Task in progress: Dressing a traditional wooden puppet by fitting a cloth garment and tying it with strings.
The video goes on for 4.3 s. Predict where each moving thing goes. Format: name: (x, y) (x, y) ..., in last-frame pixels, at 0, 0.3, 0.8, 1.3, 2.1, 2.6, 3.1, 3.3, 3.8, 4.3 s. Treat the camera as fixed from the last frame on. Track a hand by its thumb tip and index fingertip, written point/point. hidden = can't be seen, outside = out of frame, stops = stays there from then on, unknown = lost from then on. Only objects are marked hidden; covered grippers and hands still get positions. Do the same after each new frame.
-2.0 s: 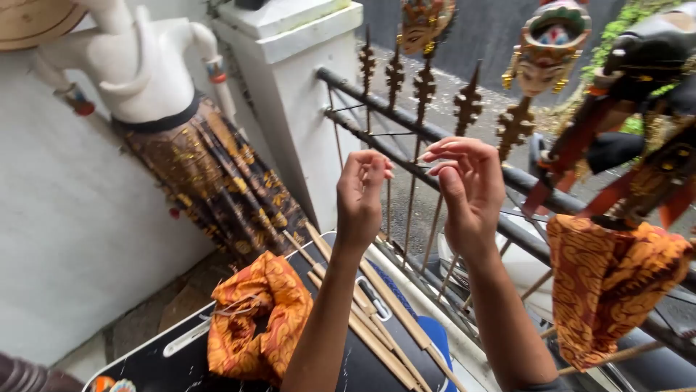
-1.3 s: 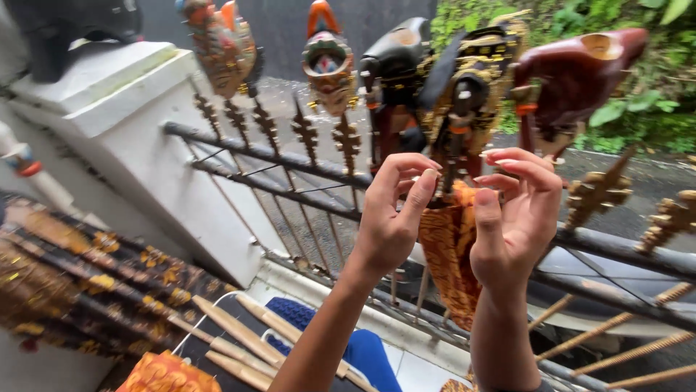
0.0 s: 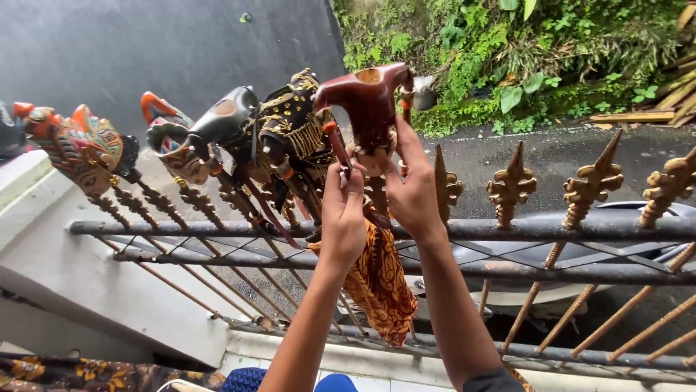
red-brown wooden puppet torso with arms: (369, 113) (363, 84) (288, 121) outside outside outside outside outside outside outside
left hand: (354, 170)/(368, 167) (347, 159)/(356, 149) (260, 237)/(281, 214) outside outside outside outside outside outside outside
right hand: (376, 150)/(396, 108) (376, 139)/(398, 85) (313, 187)/(338, 132) (47, 342)/(47, 266) outside outside outside outside outside outside

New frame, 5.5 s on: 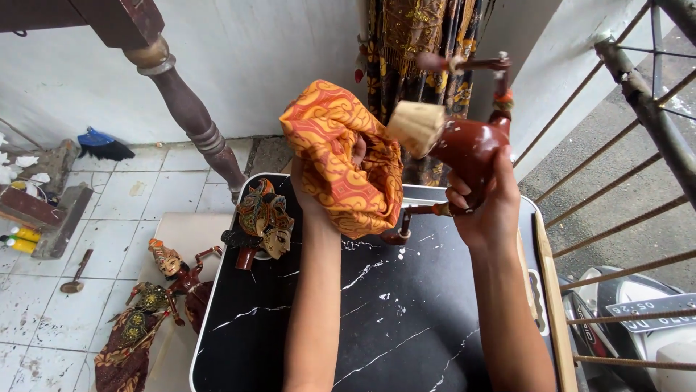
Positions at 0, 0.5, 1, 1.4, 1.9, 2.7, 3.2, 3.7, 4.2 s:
red-brown wooden puppet torso with arms: (462, 145) (454, 168) (460, 168) (460, 203) (396, 89) (448, 222) (425, 208) (428, 218) (427, 218)
orange batik drawstring garment: (343, 161) (347, 160) (379, 156) (398, 144) (386, 163) (434, 209) (421, 158) (450, 245) (439, 243)
left hand: (334, 200)/(336, 178) (355, 147)/(354, 121) (334, 151)/(358, 123) (388, 173)/(371, 130) (394, 206)/(358, 182) (443, 252)/(470, 214) (443, 224)/(448, 195) (431, 242)/(453, 223) (437, 252)/(456, 206)
right hand: (509, 144)/(470, 144) (479, 181)/(481, 159) (483, 175)/(464, 156) (475, 156)/(426, 152) (426, 215)/(417, 190) (485, 235)/(489, 200) (462, 241)/(467, 215) (468, 253)/(460, 208) (454, 252)/(469, 232)

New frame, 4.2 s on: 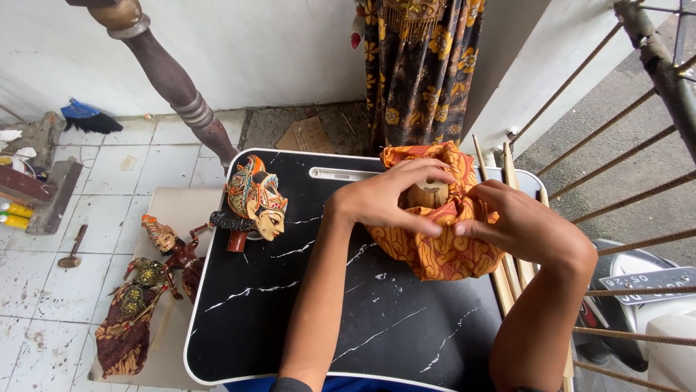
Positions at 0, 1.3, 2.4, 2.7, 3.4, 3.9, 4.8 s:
red-brown wooden puppet torso with arms: (425, 196) (437, 201) (431, 210) (427, 220) (429, 192) stops
orange batik drawstring garment: (437, 221) (437, 229) (435, 228) (433, 228) (430, 231) (436, 213) (429, 200)
left hand: (435, 234)/(456, 183) (400, 182)/(387, 191) (413, 226)/(414, 191) (408, 217)/(394, 204) (415, 135)/(420, 166) (389, 126)/(396, 153) (377, 145)/(369, 175)
right hand: (453, 232)/(469, 210) (453, 232)/(457, 193) (451, 236)/(442, 187) (444, 234)/(442, 200) (433, 203)/(434, 203) (469, 158)/(456, 162) (486, 162)/(474, 175)

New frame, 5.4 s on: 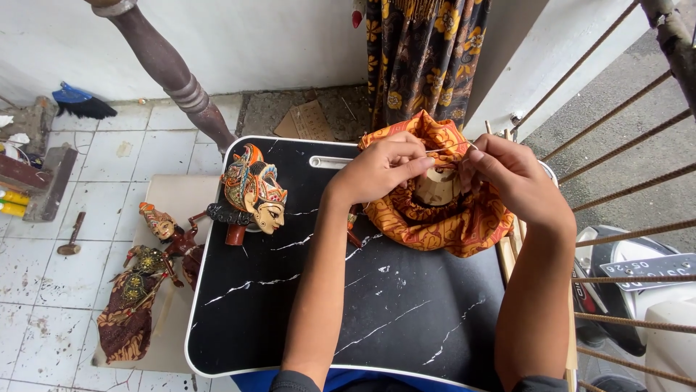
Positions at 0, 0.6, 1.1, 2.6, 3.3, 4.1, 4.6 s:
left hand: (431, 162)/(423, 179) (427, 151)/(429, 165) (430, 152)/(436, 157) (386, 119)/(385, 148) (417, 168)/(404, 160) (408, 171)/(403, 157) (396, 174)/(394, 177)
right hand: (470, 153)/(474, 176) (475, 143)/(466, 161) (477, 140)/(468, 153) (497, 177)/(501, 190) (479, 196)/(465, 153) (451, 176)/(468, 175) (455, 185)/(446, 165)

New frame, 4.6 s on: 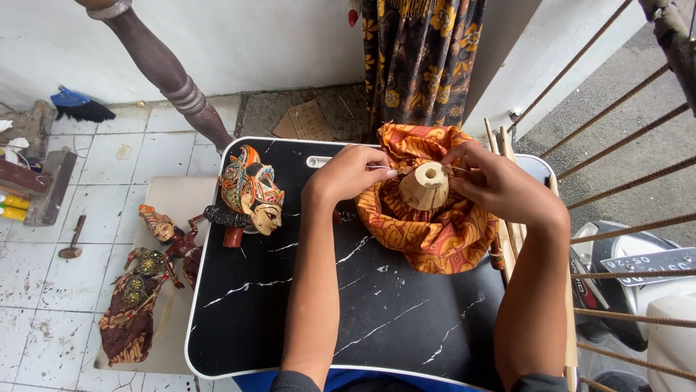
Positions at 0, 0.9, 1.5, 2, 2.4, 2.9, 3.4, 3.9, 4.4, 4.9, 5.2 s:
orange batik drawstring garment: (427, 205) (429, 204) (426, 202) (427, 206) (422, 206) (418, 200) (422, 173) (416, 176) (418, 179) stops
left hand: (392, 173)/(390, 177) (402, 137)/(402, 124) (390, 182)/(384, 187) (423, 138)/(417, 158) (411, 131)/(406, 152) (399, 132)/(391, 151) (385, 122)/(382, 144) (379, 120)/(378, 142) (405, 162)/(401, 154) (400, 170)/(400, 164) (402, 170)/(402, 163)
right hand: (451, 184)/(442, 164) (457, 179)/(441, 163) (443, 173)/(437, 171) (453, 161)/(459, 175) (460, 146)/(450, 170) (453, 146)/(471, 171) (472, 131)/(489, 160) (462, 150)/(476, 176) (461, 140)/(458, 154) (434, 174)/(432, 173) (431, 178)/(431, 178)

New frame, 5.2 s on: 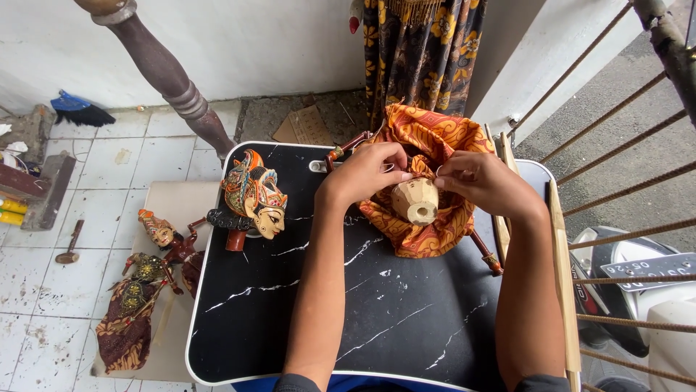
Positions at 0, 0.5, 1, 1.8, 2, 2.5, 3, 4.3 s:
left hand: (404, 175)/(404, 168) (390, 184)/(388, 172) (416, 167)/(400, 184) (399, 156)/(382, 171) (398, 153)/(383, 170) (391, 142)/(384, 156) (397, 140)/(387, 130) (406, 168)/(397, 182)
right hand: (434, 183)/(433, 183) (452, 169)/(445, 166) (461, 150)/(450, 154) (457, 168)/(460, 184) (455, 158)/(454, 173) (481, 149)/(477, 157) (467, 203)/(440, 194) (453, 167)/(473, 184)

